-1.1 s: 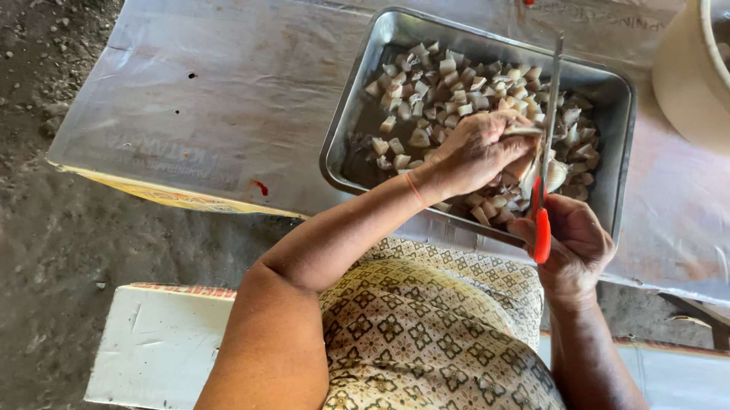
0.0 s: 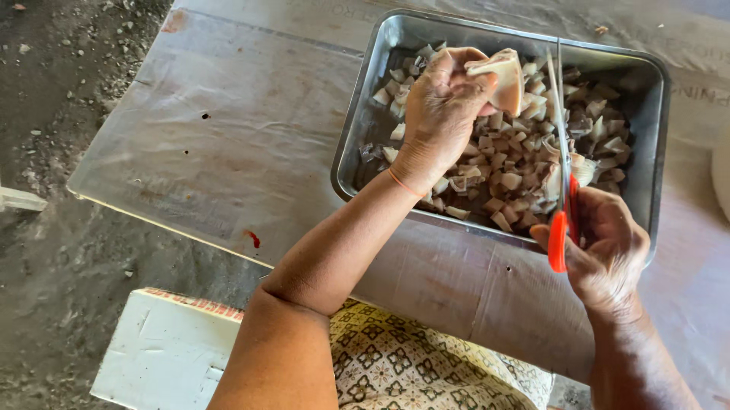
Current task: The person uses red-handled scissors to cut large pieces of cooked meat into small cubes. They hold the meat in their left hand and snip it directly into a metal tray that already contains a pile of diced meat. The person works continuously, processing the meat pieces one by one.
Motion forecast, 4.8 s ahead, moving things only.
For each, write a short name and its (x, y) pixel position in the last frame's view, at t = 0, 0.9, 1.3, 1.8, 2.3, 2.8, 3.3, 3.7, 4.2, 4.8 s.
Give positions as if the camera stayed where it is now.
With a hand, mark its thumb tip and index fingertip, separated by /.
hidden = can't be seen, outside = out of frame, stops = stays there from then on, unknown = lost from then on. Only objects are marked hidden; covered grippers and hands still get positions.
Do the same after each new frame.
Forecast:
red-handled scissors: (565, 182) (540, 185) (532, 185) (528, 180) (543, 180) (538, 177) stops
pale piece of cooked meat: (502, 80) (515, 97) (518, 131) (495, 117) (489, 120) (480, 103) (486, 100) (500, 103) (500, 99) (506, 100)
left hand: (491, 72)/(487, 60) (500, 93)/(511, 87) (502, 125)/(522, 107) (487, 114)/(482, 123) (483, 116)/(493, 114) (481, 85)/(490, 90) (486, 103)/(499, 92) (490, 109)/(506, 101) (499, 102)/(501, 96) (495, 102)/(504, 92)
right hand: (537, 227)/(572, 197) (520, 238)/(555, 212) (506, 239)/(552, 197) (513, 227)/(538, 205) (526, 225)/(550, 208) (515, 229)/(562, 204) (514, 229)/(560, 204) (514, 229)/(556, 205) (513, 238)/(551, 207) (510, 238)/(547, 201)

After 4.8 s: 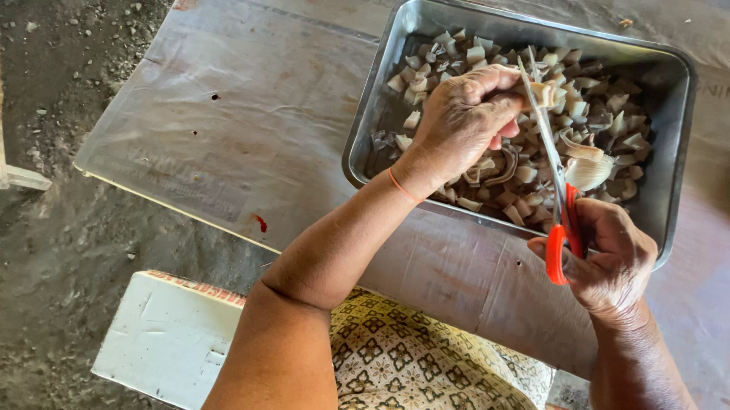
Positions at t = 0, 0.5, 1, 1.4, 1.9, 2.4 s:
red-handled scissors: (559, 180) (571, 176) (560, 176) (555, 174) (556, 174) (572, 171)
pale piece of cooked meat: (536, 95) (515, 84) (539, 93) (536, 91) (538, 102) (523, 104)
left hand: (525, 96)/(534, 86) (518, 85)/(523, 73) (530, 94)/(532, 78) (525, 95)/(531, 91) (527, 109)/(537, 103) (510, 110)/(530, 94)
right hand: (529, 241)/(572, 204) (541, 230)/(582, 208) (535, 236)/(575, 210) (533, 228)/(573, 210) (538, 228)/(566, 211) (548, 221)/(577, 208)

